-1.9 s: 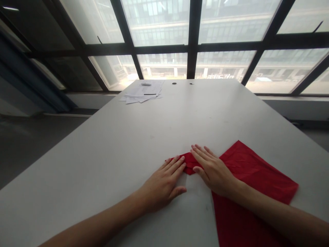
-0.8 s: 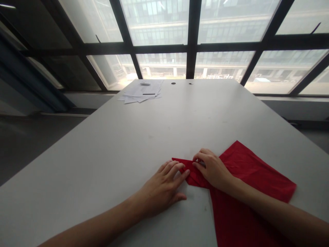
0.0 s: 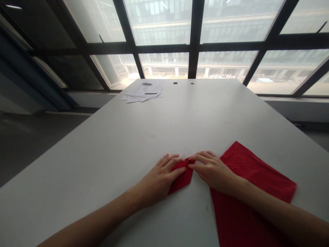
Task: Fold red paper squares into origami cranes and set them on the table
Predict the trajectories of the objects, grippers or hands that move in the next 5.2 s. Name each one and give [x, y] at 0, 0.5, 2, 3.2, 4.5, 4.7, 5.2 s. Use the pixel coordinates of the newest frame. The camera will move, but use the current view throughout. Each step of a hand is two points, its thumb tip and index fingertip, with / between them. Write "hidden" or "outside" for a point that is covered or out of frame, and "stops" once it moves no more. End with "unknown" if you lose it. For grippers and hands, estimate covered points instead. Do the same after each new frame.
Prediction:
partly folded red paper crane: [182, 176] [182, 168] [183, 168] [184, 168] [185, 167] stops
left hand: [174, 176]/[188, 171] [182, 180]/[183, 179] [182, 171]/[181, 174] [182, 169]/[180, 172] [182, 170]/[188, 170] stops
right hand: [195, 169]/[187, 168] [192, 172]/[192, 172] [199, 163]/[199, 165] [199, 163]/[200, 166] [203, 156]/[201, 157] [201, 158]/[200, 158] [203, 158]/[199, 159]

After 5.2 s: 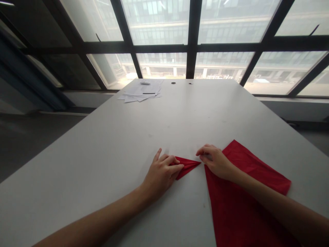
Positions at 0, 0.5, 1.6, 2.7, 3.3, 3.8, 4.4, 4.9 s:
partly folded red paper crane: [185, 166] [185, 166] [181, 169] [176, 168] [182, 168] [177, 168] [180, 166] [180, 167]
left hand: [180, 169]/[186, 169] [181, 169]/[186, 169] [181, 169]/[186, 163] [172, 202]/[174, 172] [187, 193]/[182, 162] [175, 164]/[171, 151] [178, 173]/[176, 163] [183, 169]/[181, 174]
right hand: [200, 157]/[197, 158] [199, 158]/[199, 161] [186, 196]/[183, 163] [185, 196]/[183, 164] [187, 194]/[184, 164] [185, 193]/[183, 164] [191, 166]/[188, 166] [194, 159]/[193, 158]

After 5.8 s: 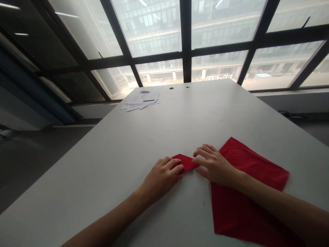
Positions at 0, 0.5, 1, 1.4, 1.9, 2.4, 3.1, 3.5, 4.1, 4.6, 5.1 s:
left hand: [182, 176]/[185, 169] [180, 169]/[181, 172] [181, 164]/[181, 170] [181, 162]/[179, 168] [181, 162]/[179, 168] [180, 161]/[178, 167] [181, 163]/[178, 164] [178, 164]/[180, 168] [176, 170]/[181, 169] [174, 167]/[188, 166] [175, 167]/[189, 165]
right hand: [196, 167]/[193, 165] [193, 166]/[195, 168] [196, 163]/[197, 166] [197, 161]/[199, 164] [198, 160]/[200, 164] [198, 160]/[200, 164] [197, 160]/[200, 164] [198, 160]/[200, 163] [198, 160]/[200, 163] [199, 159]/[200, 158] [195, 172]/[191, 164]

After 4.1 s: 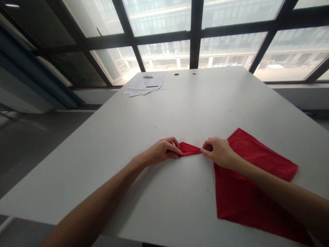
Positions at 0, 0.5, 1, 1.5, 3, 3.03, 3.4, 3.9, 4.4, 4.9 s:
partly folded red paper crane: [185, 149] [185, 148] [186, 147] [186, 148] [186, 147] [186, 147] [187, 148] [187, 147] [192, 154] [190, 158]
left hand: [179, 157]/[185, 156] [178, 154]/[192, 154] [179, 155]/[193, 153] [178, 155]/[191, 154] [178, 156]/[192, 152] [179, 156]/[193, 152] [191, 184]/[190, 153] [180, 163]/[181, 148] [187, 169]/[191, 153] [187, 167]/[186, 166]
right hand: [202, 149]/[204, 152] [204, 148]/[204, 147] [199, 160]/[195, 152] [199, 175]/[202, 152] [191, 173]/[189, 150] [190, 175]/[189, 150] [191, 177]/[190, 151] [188, 176]/[190, 153] [196, 161]/[192, 160] [195, 160]/[197, 165]

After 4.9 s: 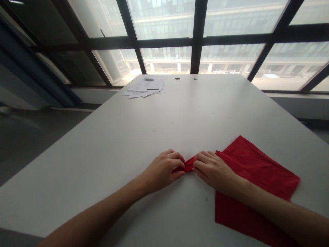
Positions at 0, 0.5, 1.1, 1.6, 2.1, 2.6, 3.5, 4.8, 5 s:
partly folded red paper crane: [189, 165] [189, 166] [189, 166] [191, 164] [196, 162] [198, 162] [195, 161] stops
left hand: [186, 174]/[185, 173] [181, 171]/[185, 173] [180, 171]/[185, 171] [183, 172]/[191, 172] [184, 172]/[190, 173] [184, 173]/[191, 173] [186, 180]/[200, 175] [194, 188]/[199, 176] [193, 189]/[201, 176]
right hand: [194, 167]/[197, 172] [194, 163]/[197, 165] [194, 162]/[197, 164] [196, 160]/[198, 160] [202, 159]/[197, 150] [211, 150]/[204, 150] [204, 168]/[195, 160] [204, 177]/[197, 161] [204, 177]/[197, 161]

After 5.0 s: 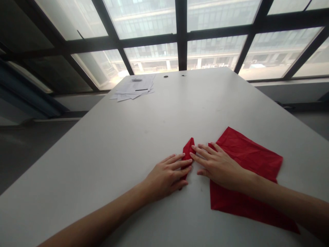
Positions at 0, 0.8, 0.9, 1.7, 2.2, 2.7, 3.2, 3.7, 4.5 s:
partly folded red paper crane: [188, 156] [188, 153] [188, 151] [183, 156] [183, 152] [180, 132] [184, 135] [184, 137] [182, 140]
left hand: [188, 183]/[194, 170] [190, 202]/[196, 162] [192, 209]/[198, 166] [182, 162]/[179, 146] [184, 159]/[182, 144] [181, 140]/[182, 139] [178, 146]/[177, 140] [179, 149]/[180, 146] [175, 147]/[179, 146]
right hand: [198, 170]/[190, 156] [198, 171]/[190, 155] [198, 171]/[190, 156] [193, 162]/[184, 148] [186, 148]/[186, 143] [184, 127]/[188, 117] [181, 140]/[182, 141] [182, 139]/[182, 143] [180, 144]/[180, 147]

